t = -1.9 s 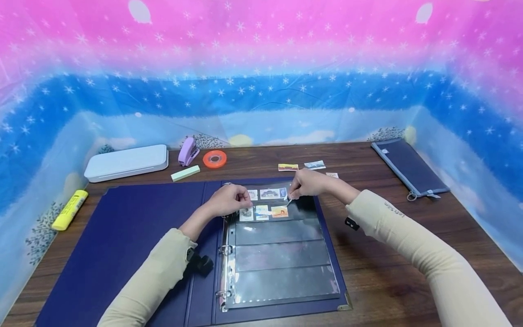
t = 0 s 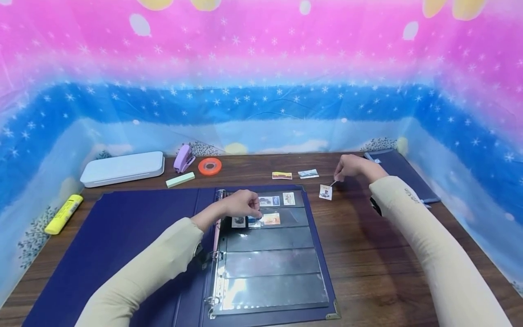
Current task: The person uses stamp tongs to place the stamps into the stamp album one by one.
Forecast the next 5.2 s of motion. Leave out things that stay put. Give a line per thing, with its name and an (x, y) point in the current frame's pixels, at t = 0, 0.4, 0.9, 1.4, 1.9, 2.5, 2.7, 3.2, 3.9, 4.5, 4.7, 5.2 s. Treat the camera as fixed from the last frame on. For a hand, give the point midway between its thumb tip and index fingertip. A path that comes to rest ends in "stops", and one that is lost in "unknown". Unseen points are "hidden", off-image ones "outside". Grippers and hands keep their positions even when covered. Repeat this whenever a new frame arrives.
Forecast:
metal stamp tongs: (334, 182) (336, 186) (334, 191) (331, 193) (332, 194) (331, 195) (331, 195) (333, 183) (301, 184) (295, 192) (295, 196) (295, 201)
white portrait stamp with a figure: (325, 192) (325, 194) (321, 198) (319, 200) (318, 200) (318, 200) (318, 200) (320, 191) (292, 196) (290, 207) (290, 210) (289, 215)
right hand: (327, 178) (328, 183) (328, 187) (325, 189) (326, 190) (325, 191) (325, 192) (327, 180) (294, 180) (288, 189) (287, 192) (287, 197)

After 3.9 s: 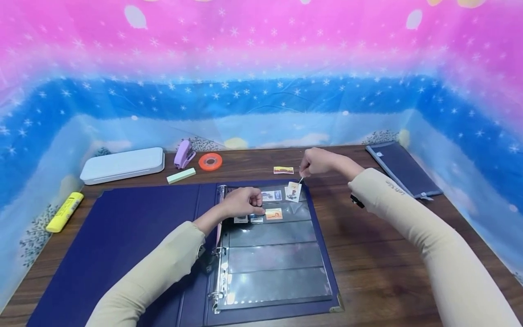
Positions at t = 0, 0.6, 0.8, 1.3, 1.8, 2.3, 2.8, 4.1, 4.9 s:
metal stamp tongs: (302, 179) (297, 187) (296, 191) (297, 196) (297, 198) (299, 187) (298, 168) (298, 169) (288, 170)
white portrait stamp with a figure: (293, 191) (292, 203) (292, 205) (291, 210) stops
wide yellow and red stamp: (284, 170) (284, 170) (284, 170) (284, 170) (284, 170) (284, 170) (284, 170) (282, 171) (269, 174)
left hand: (257, 208) (257, 208) (257, 208) (257, 208) (258, 208) (258, 206) (248, 223) (243, 233) (243, 224)
right hand: (295, 174) (289, 184) (289, 187) (289, 192) (288, 194) (292, 183) (295, 166) (292, 166) (284, 167)

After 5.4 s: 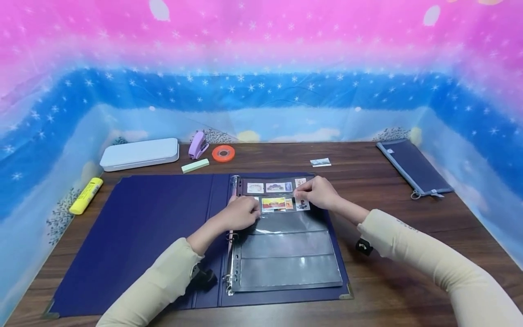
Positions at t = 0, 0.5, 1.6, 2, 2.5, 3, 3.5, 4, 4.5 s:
metal stamp tongs: (292, 193) (286, 207) (281, 215) (280, 216) (280, 217) (306, 175) (332, 157) (333, 160) (332, 163)
wide yellow and red stamp: (274, 204) (270, 216) (265, 222) stops
right hand: (288, 192) (284, 205) (279, 210) (278, 211) (277, 211) (303, 175) (328, 156) stops

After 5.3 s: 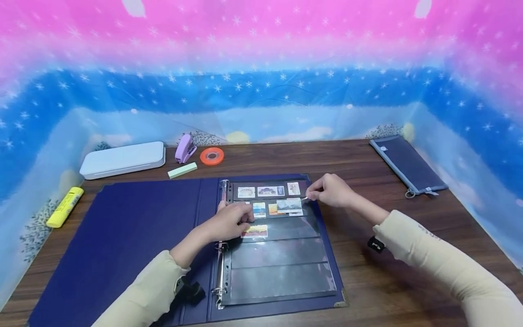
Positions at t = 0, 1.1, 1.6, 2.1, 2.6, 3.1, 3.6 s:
metal stamp tongs: (305, 199) (303, 213) (303, 216) stops
wide blue and white stamp: (289, 206) (287, 222) (289, 227) stops
right hand: (301, 193) (297, 208) stops

